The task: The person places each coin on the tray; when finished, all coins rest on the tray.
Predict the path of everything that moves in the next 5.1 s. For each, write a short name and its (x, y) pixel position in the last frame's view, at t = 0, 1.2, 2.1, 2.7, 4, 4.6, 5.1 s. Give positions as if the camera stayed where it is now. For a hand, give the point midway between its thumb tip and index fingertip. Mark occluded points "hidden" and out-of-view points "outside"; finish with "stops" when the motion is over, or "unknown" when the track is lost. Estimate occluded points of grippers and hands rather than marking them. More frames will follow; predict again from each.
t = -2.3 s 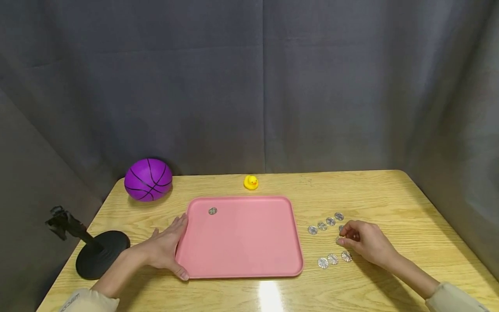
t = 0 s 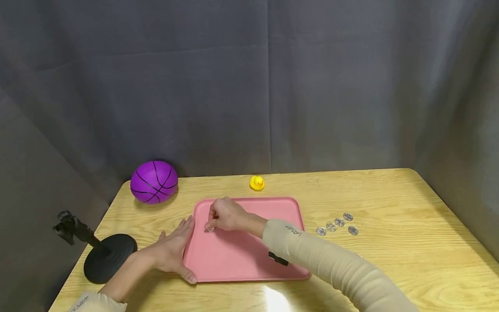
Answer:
silver coin: (348, 217) (348, 217) (348, 213) (348, 213) (212, 242) stops
right hand: (213, 222) (345, 196) (344, 210) (343, 210) (215, 235) (215, 237) (246, 230)

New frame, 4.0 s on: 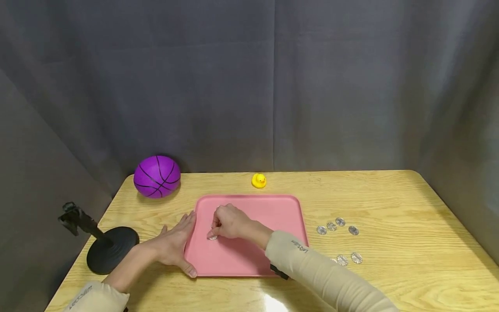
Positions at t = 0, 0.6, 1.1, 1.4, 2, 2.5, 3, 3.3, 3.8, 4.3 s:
silver coin: (356, 257) (356, 257) (356, 257) (356, 257) (356, 257) (356, 260) (357, 257) (356, 257) (358, 257) (342, 246)
right hand: (216, 231) (216, 233) (247, 227) (320, 241) (357, 266) (346, 254) (351, 252) (351, 254) (351, 252) (336, 236)

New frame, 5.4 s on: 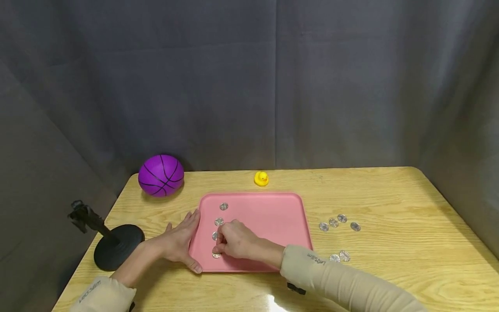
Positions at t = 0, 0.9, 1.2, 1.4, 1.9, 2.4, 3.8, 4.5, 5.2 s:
silver coin: (345, 256) (345, 256) (345, 256) (342, 254) (345, 254) (349, 253) (233, 208) stops
right hand: (220, 244) (335, 248) (336, 252) (334, 249) (338, 249) (343, 248) (233, 201) (319, 196) (348, 220)

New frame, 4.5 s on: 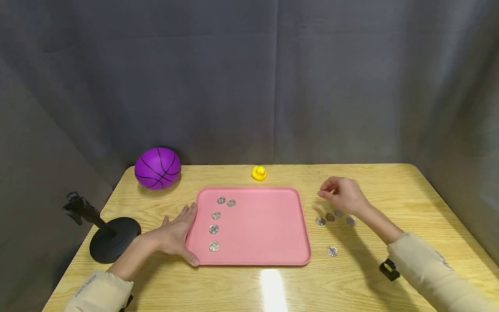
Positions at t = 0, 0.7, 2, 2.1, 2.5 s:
silver coin: (351, 222) (351, 219) (230, 217) stops
right hand: (316, 192) (345, 216) (232, 213) (232, 214) (251, 203)

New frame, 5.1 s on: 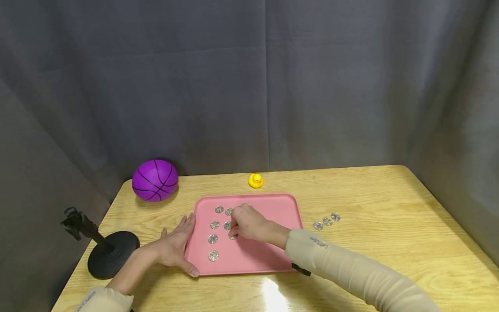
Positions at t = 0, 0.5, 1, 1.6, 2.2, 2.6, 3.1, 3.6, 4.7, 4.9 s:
silver coin: (335, 217) (335, 217) (335, 215) (332, 216) (283, 230) (248, 241) (239, 249) stops
right hand: (234, 229) (301, 197) (331, 209) (327, 212) unknown

